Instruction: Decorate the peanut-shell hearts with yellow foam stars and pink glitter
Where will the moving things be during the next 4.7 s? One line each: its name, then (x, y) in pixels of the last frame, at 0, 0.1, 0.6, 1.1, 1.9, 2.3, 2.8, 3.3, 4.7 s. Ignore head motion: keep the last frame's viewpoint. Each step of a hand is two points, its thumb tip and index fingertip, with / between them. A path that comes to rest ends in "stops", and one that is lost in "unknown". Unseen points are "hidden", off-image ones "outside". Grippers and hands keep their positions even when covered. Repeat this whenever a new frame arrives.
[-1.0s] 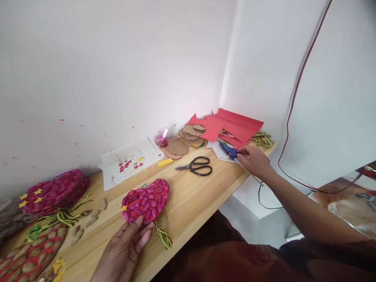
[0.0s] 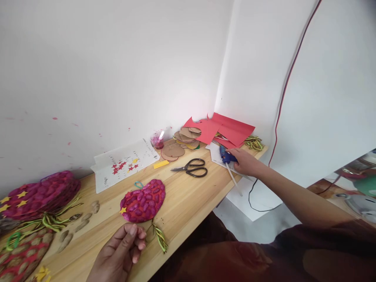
blue hot glue gun: (226, 156) (226, 156) (259, 150) (248, 153) (189, 180) (174, 180) (165, 180) (165, 176) (169, 146)
right hand: (236, 163)/(225, 152) (235, 162)/(223, 152) (247, 156)/(243, 153) (234, 159)/(234, 157) (198, 196)/(195, 189) (189, 200)/(187, 193) (185, 201)/(184, 195) (179, 193)/(182, 190) (176, 157)/(176, 151)

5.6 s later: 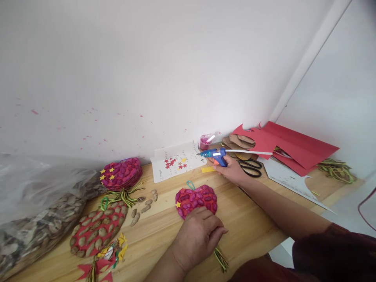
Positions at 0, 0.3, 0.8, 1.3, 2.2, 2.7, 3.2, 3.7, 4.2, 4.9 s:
blue hot glue gun: (217, 155) (235, 155) (241, 158) (245, 155) (244, 152) (214, 160) (211, 166) (210, 165) (209, 166) (214, 162)
small yellow rectangular strip: (208, 169) (208, 169) (211, 169) (219, 157) stops
left hand: (225, 228)/(223, 232) (206, 199)/(207, 200) (208, 171)/(207, 168) (214, 155)/(215, 154) (193, 228)/(193, 208) (193, 222)/(199, 212) (189, 206)/(195, 200) (219, 233)/(223, 232) outside (209, 230)/(203, 235)
right hand: (212, 167)/(216, 163) (226, 165)/(227, 161) (232, 165)/(232, 164) (236, 160)/(236, 160) (238, 159)/(234, 157) (209, 169)/(210, 169) (206, 174)/(209, 177) (205, 176)/(206, 176) (205, 176)/(206, 176) (210, 171)/(210, 175)

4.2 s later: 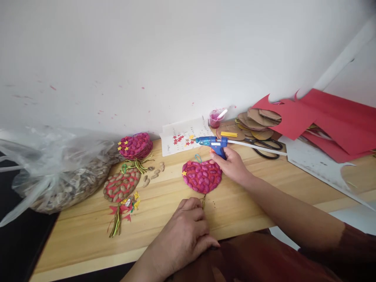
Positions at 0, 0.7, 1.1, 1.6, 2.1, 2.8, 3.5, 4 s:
blue hot glue gun: (214, 143) (222, 139) (220, 141) (219, 141) (220, 142) (220, 141) (220, 141) (225, 136)
yellow foam star: hidden hidden hidden hidden hidden hidden (189, 134) (201, 146)
left hand: (221, 247)/(210, 242) (206, 201)/(200, 204) (185, 143)/(185, 143) (190, 139)/(188, 139) (190, 139)/(189, 140) (189, 139)/(187, 138) (190, 136)/(186, 137) (204, 150)/(199, 151)
right hand: (209, 154)/(211, 154) (215, 149)/(216, 153) (214, 150)/(216, 154) (213, 150)/(216, 155) (214, 150)/(215, 154) (214, 150)/(216, 154) (215, 149)/(216, 153) (215, 144)/(216, 146)

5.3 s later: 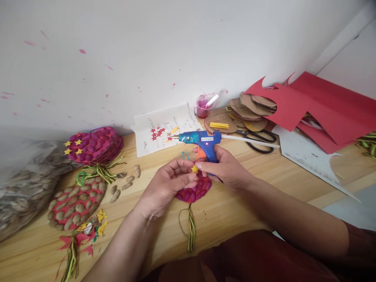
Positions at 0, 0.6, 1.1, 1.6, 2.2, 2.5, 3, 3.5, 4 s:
blue hot glue gun: (204, 140) (208, 137) (216, 132) (216, 132) (206, 141) (204, 142) (204, 142) (203, 145) (207, 141)
yellow foam star: (194, 169) (197, 163) (201, 156) (201, 156) (195, 168) (193, 170) (193, 168) (191, 170) (175, 164)
yellow foam star: (194, 170) (190, 168) (177, 140) hidden hidden hidden hidden hidden hidden
left hand: (198, 177)/(193, 167) (192, 171)/(188, 164) (177, 141)/(174, 138) (181, 134)/(181, 131) (198, 170)/(192, 174) (194, 172)/(190, 176) (192, 173)/(190, 175) (191, 173)/(188, 177) (173, 167)/(170, 170)
right hand: (195, 165)/(196, 154) (197, 158)/(200, 150) (201, 152)/(206, 147) (201, 151)/(204, 145) (195, 165)/(196, 153) (195, 164)/(196, 157) (194, 165)/(194, 154) (193, 168)/(194, 159) (197, 156)/(201, 162)

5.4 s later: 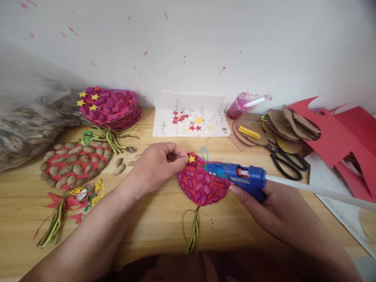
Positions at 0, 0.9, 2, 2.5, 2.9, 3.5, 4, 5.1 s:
blue hot glue gun: (241, 175) (237, 177) (238, 177) (239, 177) (246, 167) (260, 149) (246, 152) (243, 151)
yellow foam star: (192, 158) (194, 164) (194, 166) (195, 165) (195, 166) (198, 171) (201, 169) (201, 169)
left hand: (189, 160)/(187, 162) (191, 166)/(189, 168) (188, 168)/(190, 170) (189, 169)/(190, 170) (188, 167)/(189, 170) (191, 173)/(193, 175) (195, 171)/(195, 175) (192, 169)/(197, 170)

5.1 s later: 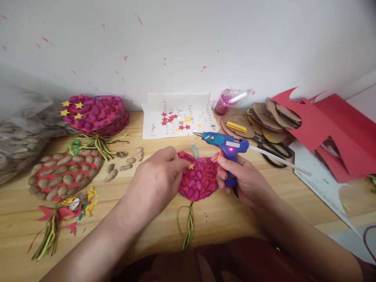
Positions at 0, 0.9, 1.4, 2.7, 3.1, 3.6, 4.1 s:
blue hot glue gun: (228, 145) (226, 146) (226, 145) (227, 146) (239, 142) (259, 137) (264, 137)
left hand: (182, 167)/(188, 167) (172, 189)/(190, 169) (172, 187)/(190, 167) (170, 182)/(188, 167) (176, 165)/(182, 163) (179, 144)/(182, 143) (198, 124)/(196, 123)
right hand: (216, 156)/(217, 161) (214, 156)/(215, 161) (214, 157)/(217, 162) (215, 156)/(218, 163) (223, 150)/(223, 157) (240, 143)/(238, 152) (246, 143)/(240, 152)

